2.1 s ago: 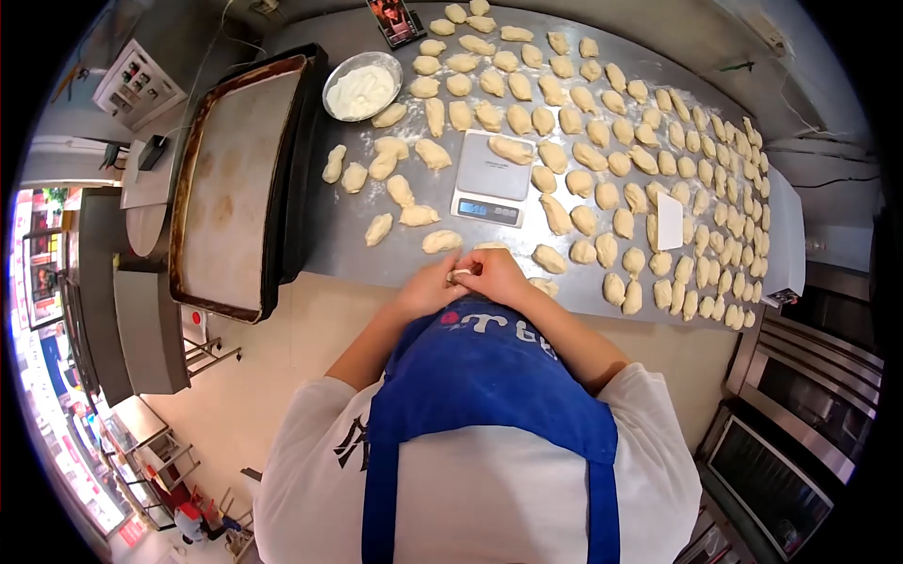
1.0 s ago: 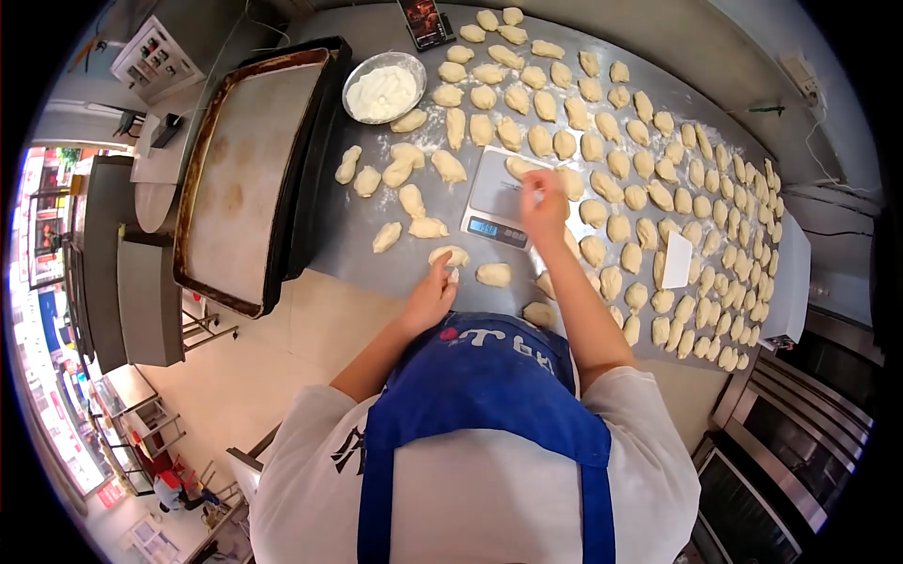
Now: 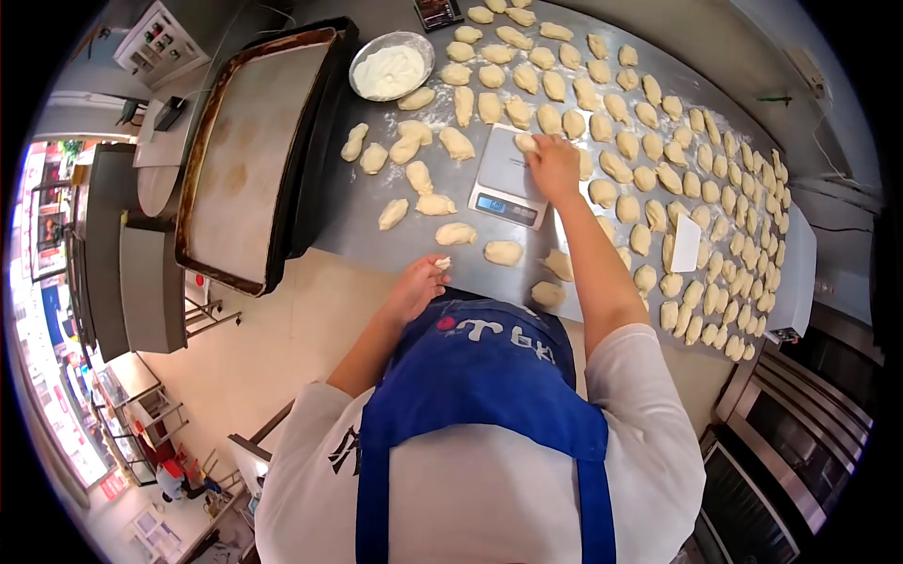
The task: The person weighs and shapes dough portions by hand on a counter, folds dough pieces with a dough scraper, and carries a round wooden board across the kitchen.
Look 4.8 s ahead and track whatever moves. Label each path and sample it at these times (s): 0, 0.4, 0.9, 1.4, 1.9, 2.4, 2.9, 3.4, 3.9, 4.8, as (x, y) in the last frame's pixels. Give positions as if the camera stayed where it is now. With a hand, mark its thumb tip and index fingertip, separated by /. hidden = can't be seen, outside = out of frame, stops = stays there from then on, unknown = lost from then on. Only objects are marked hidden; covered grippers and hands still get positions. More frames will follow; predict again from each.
silver digital kitchen scale: (511, 176) (511, 176) (511, 176) (515, 173) (509, 175) (429, 244) (364, 423) (367, 510) (362, 515) hidden
small dough scrap: (443, 262) (432, 263) (465, 245) (432, 271) (410, 249) (406, 306) outside outside outside hidden
long dough portion: (528, 144) (618, 234) (594, 296) stops
left hand: (437, 270)/(445, 259) (427, 266)/(436, 257) (460, 250)/(471, 245) (420, 270)/(430, 267) (395, 253)/(406, 250) (406, 316)/(401, 309) (364, 464)/(343, 474) (391, 515)/(387, 510) (370, 503)/(373, 502) (449, 315)/(437, 289)
right hand: (529, 154)/(536, 137) (613, 241)/(619, 237) (569, 277)/(589, 256) (519, 211)/(548, 203) (534, 198)/(531, 199) (477, 244)/(473, 242) (377, 418)/(379, 418) (359, 501)/(358, 492) (397, 440)/(389, 426) (498, 264)/(500, 240)

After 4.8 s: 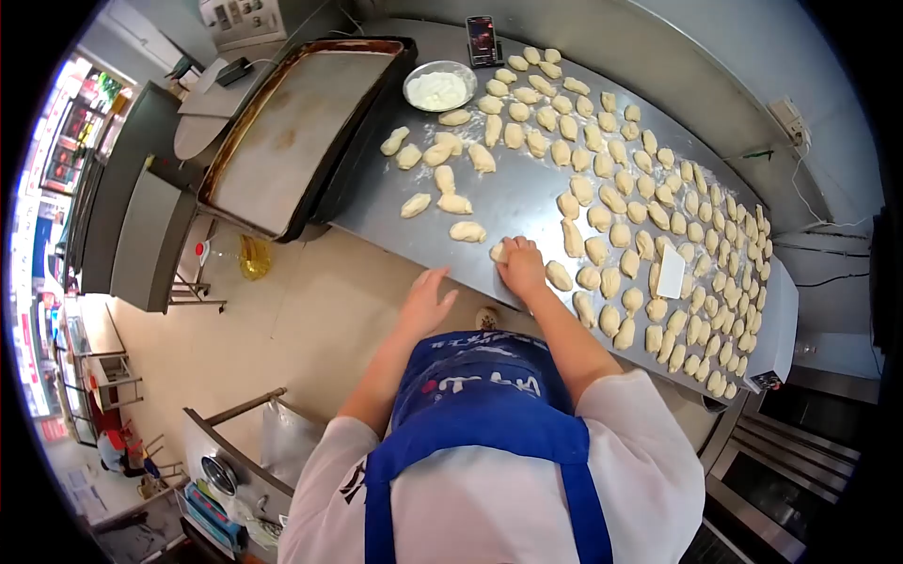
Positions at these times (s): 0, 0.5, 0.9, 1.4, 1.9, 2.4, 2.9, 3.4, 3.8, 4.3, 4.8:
oval dough portion: (467, 231) (474, 236) (417, 217) (426, 242) (521, 242) (634, 155) (690, 152) stops
oval dough portion: (502, 252) (508, 261) (439, 227) (533, 200) (653, 122) stops
oval dough portion: (415, 204) (415, 204) (418, 202) (437, 247) (522, 256) (637, 139) (707, 152) (711, 171) stops
oval dough portion: (454, 203) (454, 203) (451, 203) (540, 193) (664, 123) (672, 134) stops
oval dough portion: (444, 179) (444, 179) (444, 179) (444, 179) (444, 179) (444, 179) (444, 179) (444, 179) (443, 174) (421, 189) (418, 171)
oval dough portion: (481, 158) (481, 158) (481, 158) (481, 158) (481, 158) (481, 158) (481, 158) (481, 158) (481, 158) (468, 159) (433, 177)
left hand: (453, 295)/(446, 269) (471, 246)/(474, 230) (410, 219)/(414, 204) (428, 232)/(439, 241) (512, 234)/(521, 243) (644, 134)/(638, 145) (590, 236)/(582, 238) (466, 205)/(457, 184) (442, 192)/(458, 176) (418, 197)/(418, 186) (416, 176)/(414, 170)
right hand: (502, 264)/(507, 243) (510, 268)/(515, 259) (441, 230)/(444, 219) (533, 202)/(546, 201) (655, 116)/(660, 125) (650, 145)/(645, 128) (702, 149)/(708, 153) (673, 172)/(686, 162) (513, 187)/(517, 172) (467, 165)/(472, 155) (442, 184)/(442, 171)

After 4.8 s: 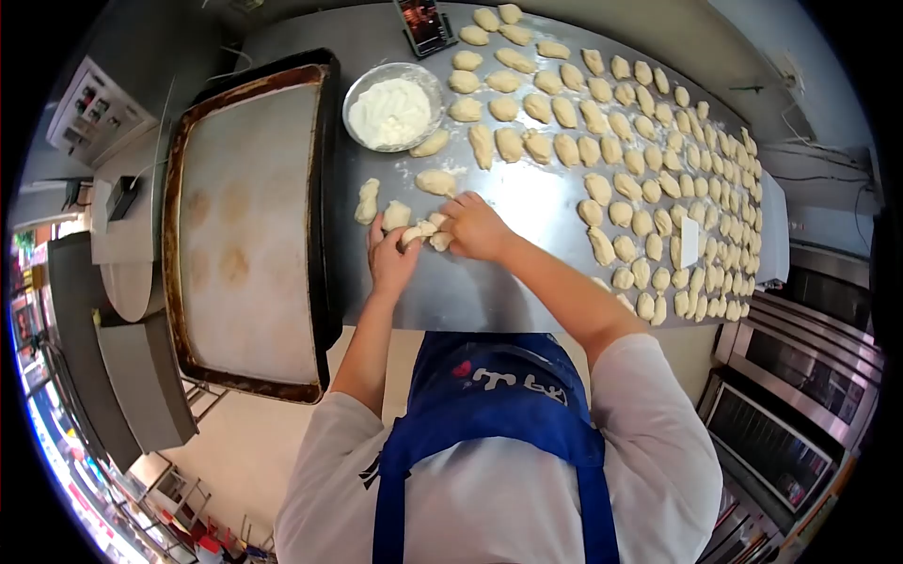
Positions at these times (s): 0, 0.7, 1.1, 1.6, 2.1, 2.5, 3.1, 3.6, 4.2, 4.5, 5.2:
white plastic dough scraper: (689, 241) (689, 241) (689, 241) (689, 241) (689, 241) (689, 241) (689, 241) (685, 224) (687, 232) (649, 219) (448, 309)
oval dough portion: (416, 234) (577, 259) (655, 263) (695, 181) (758, 128) (749, 114) (705, 91) (714, 101) hidden hidden hidden
oval dough portion: (442, 240) (702, 170) (721, 113) (715, 116) (715, 116) (715, 116) hidden hidden hidden hidden hidden
oval dough portion: (437, 221) (694, 184) (733, 120) (727, 124) (727, 124) (727, 124) hidden hidden hidden hidden hidden
round dough portion: (397, 216) (577, 266) (648, 268) (681, 187) (749, 126) hidden hidden hidden hidden hidden hidden
left hand: (417, 241)/(409, 231) (559, 260)/(574, 252) (638, 260)/(640, 259) (683, 178)/(673, 184) (728, 204)/(721, 197) (669, 247)/(660, 240) (656, 276)/(646, 264) (598, 332)/(593, 316) (411, 339)/(403, 324) (486, 316)/(481, 301) (434, 306)/(422, 294)
right hand: (457, 247)/(448, 229) (714, 159)/(698, 161) (720, 114)/(723, 116) (728, 119)/(728, 115) (752, 126)/(756, 122) (745, 118)/(750, 113) (697, 101)/(698, 91) (684, 218)/(698, 206) (678, 218)/(690, 216) (639, 241)/(644, 212) (459, 307)/(468, 286)

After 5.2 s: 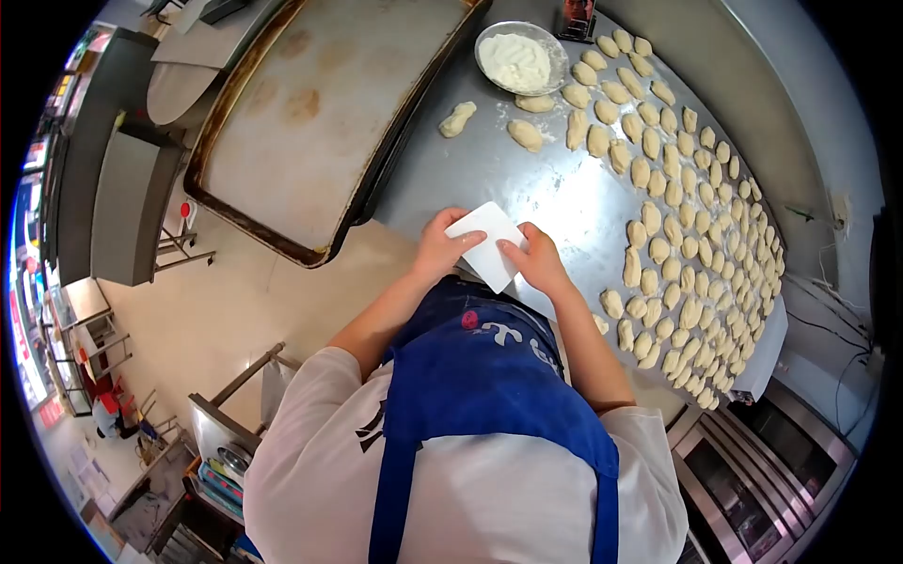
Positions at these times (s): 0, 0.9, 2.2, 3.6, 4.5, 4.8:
left hand: (481, 231)/(472, 218) (465, 217)/(459, 189) (495, 245)/(477, 226) (463, 230)/(454, 228) (478, 249)/(456, 234) (473, 239)/(462, 235)
right hand: (502, 244)/(515, 233) (496, 253)/(498, 246) (507, 281)/(511, 265) (485, 273)/(489, 260) (484, 279)/(489, 269) (489, 279)/(496, 271)

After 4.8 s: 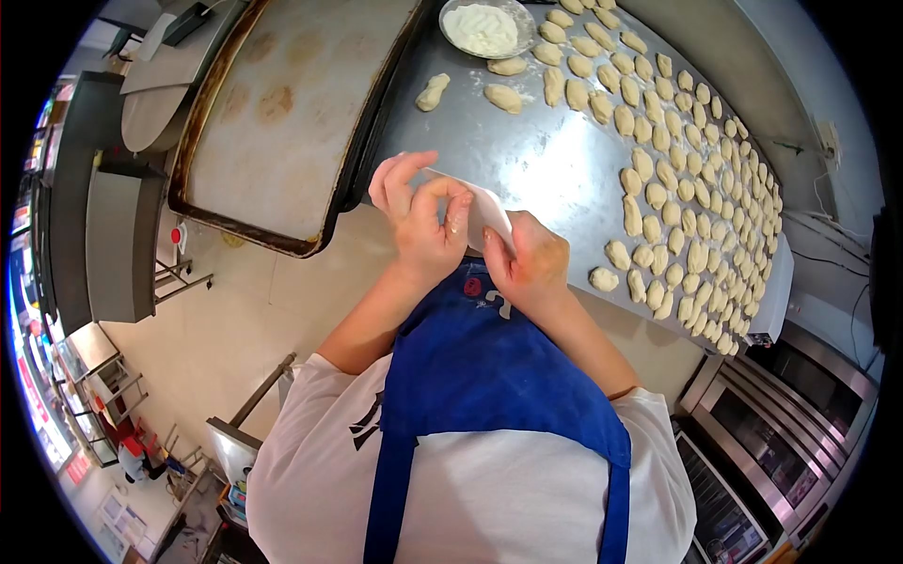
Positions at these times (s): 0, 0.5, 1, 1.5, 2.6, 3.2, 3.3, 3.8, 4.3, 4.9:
white plastic dough scraper: (480, 213) (485, 215) (481, 228) (498, 236) (568, 211) (440, 226) (440, 192) (529, 135) (603, 151) (603, 137)
left hand: (465, 191)/(454, 190) (470, 193)/(460, 188) (476, 216)/(457, 206) (483, 210)/(474, 209) (491, 229)/(483, 230) (358, 307)/(353, 307) (353, 320)/(347, 319) (368, 327)/(362, 326) (372, 310)/(370, 306) (382, 298)/(373, 293)
right hand: (488, 233)/(495, 223) (491, 231)/(498, 225) (492, 241)/(497, 230) (501, 247)/(507, 235) (571, 221)/(573, 212) (458, 242)/(452, 227) (460, 213)/(455, 198) (536, 167)/(537, 156) (604, 175)/(606, 171) (599, 164)/(600, 154)

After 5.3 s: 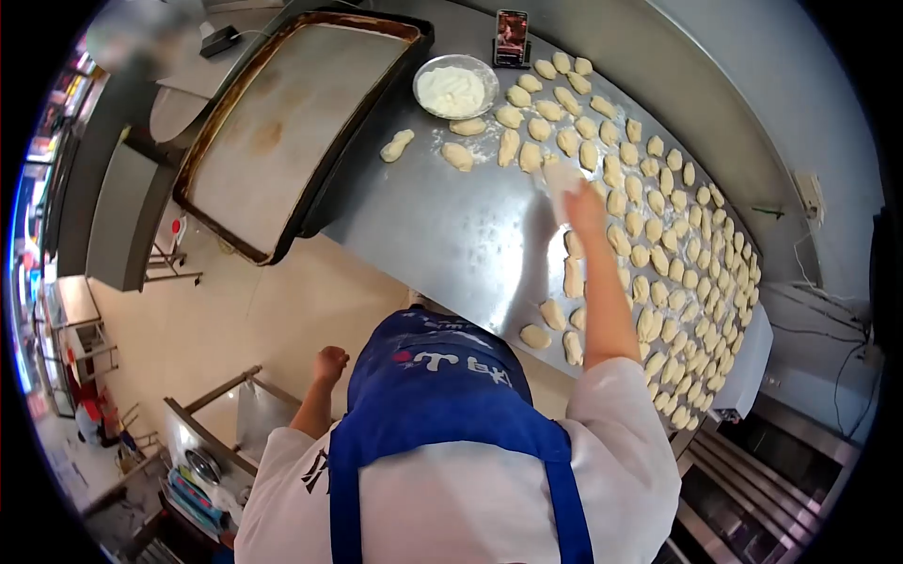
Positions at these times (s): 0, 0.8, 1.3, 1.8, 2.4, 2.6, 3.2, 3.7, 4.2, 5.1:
white plastic dough scraper: (563, 183) hidden hidden hidden (641, 284) (641, 284) (641, 284) hidden hidden hidden
left hand: (346, 356)/(342, 354) (374, 421)/(378, 418) (326, 515)/(328, 511) (306, 491)/(308, 487) (449, 537)/(446, 532) (487, 536)/(487, 532) (577, 540)/(572, 537) (611, 456)/(612, 448) (651, 523)/(650, 522) outside
right hand: (567, 192)/(576, 186) (508, 223)/(508, 200) (363, 357)/(348, 344) (351, 356)/(350, 343) (335, 465)/(333, 463) (473, 537)/(476, 532) (567, 551)/(566, 549) (534, 546)/(531, 544) (540, 558)/(535, 552) outside

